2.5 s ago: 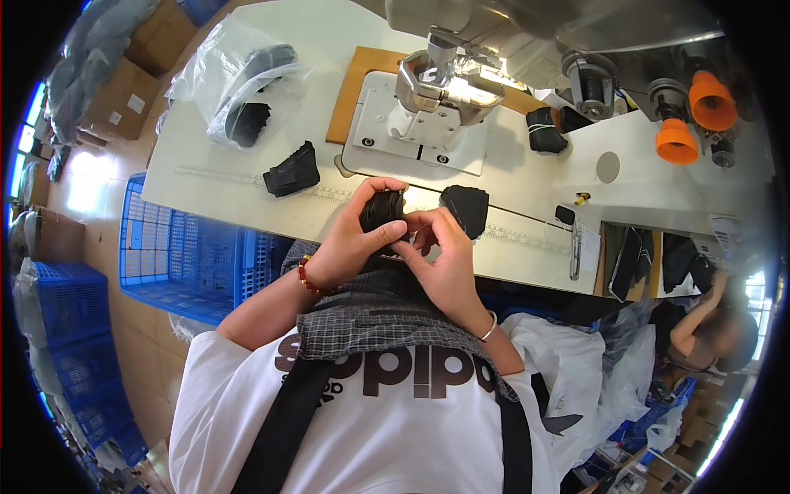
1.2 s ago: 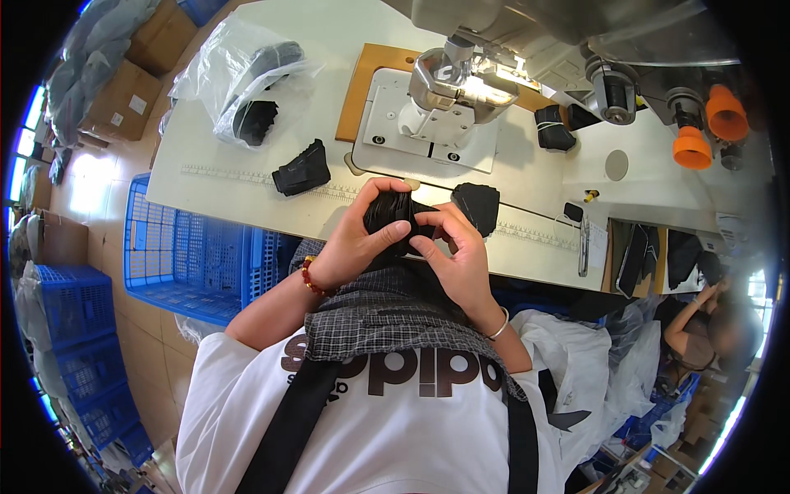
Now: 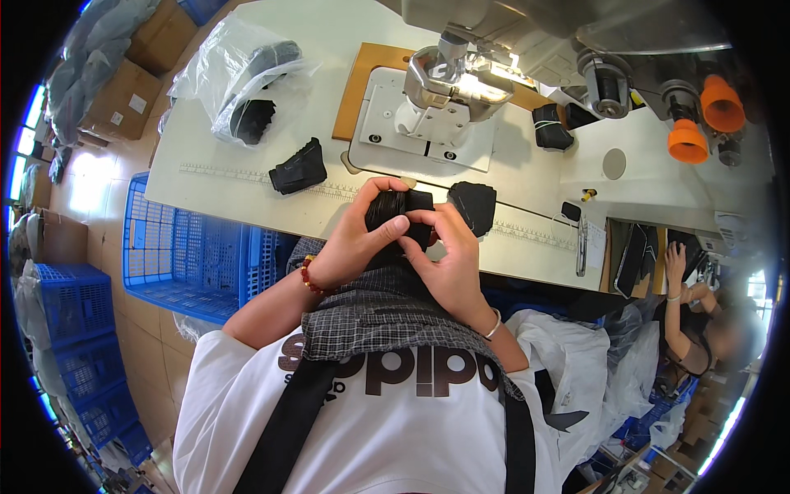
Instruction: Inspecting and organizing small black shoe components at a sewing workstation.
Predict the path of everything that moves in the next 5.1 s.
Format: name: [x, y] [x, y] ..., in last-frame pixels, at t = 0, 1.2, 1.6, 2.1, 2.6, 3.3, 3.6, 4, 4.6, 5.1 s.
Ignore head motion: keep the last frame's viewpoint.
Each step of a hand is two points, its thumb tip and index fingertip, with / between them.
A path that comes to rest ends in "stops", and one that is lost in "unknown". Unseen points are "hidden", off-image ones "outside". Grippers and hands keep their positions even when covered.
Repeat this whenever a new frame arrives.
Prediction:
right hand: [396, 245]/[413, 218] [426, 229]/[424, 206] [408, 236]/[412, 211] [407, 239]/[413, 215] [423, 227]/[423, 211] [415, 231]/[418, 211] [403, 242]/[416, 217] [417, 237]/[415, 215] [420, 230]/[423, 213] [413, 235]/[420, 212]

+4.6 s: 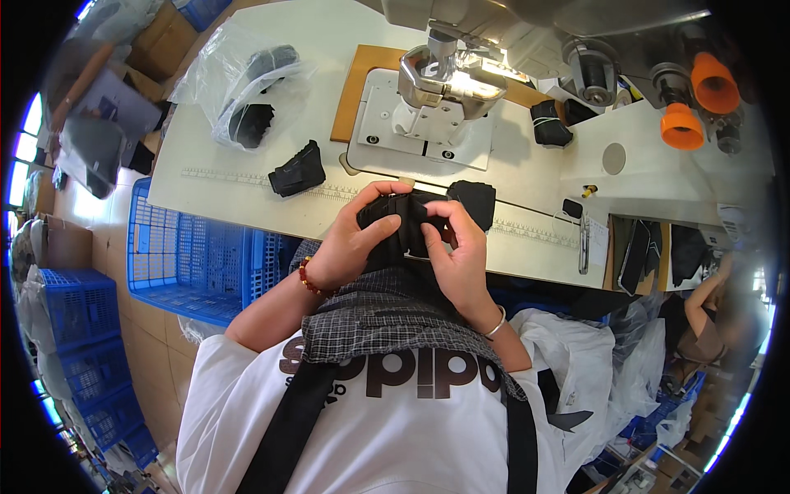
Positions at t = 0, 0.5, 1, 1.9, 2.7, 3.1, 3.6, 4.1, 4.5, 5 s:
left hand: [399, 221]/[406, 193] [403, 226]/[405, 190] [405, 223]/[400, 189] [399, 208]/[405, 189] [398, 208]/[405, 188] [393, 204]/[405, 188] [401, 211]/[406, 191] [405, 217]/[405, 190] [396, 207]/[406, 190] [396, 205]/[406, 189]
right hand: [418, 230]/[421, 213] [412, 235]/[418, 212] [400, 239]/[415, 216] [409, 232]/[418, 216] [411, 232]/[418, 217] [417, 225]/[420, 212] [415, 226]/[420, 211] [400, 242]/[412, 217] [414, 229]/[413, 212] [414, 230]/[419, 218]

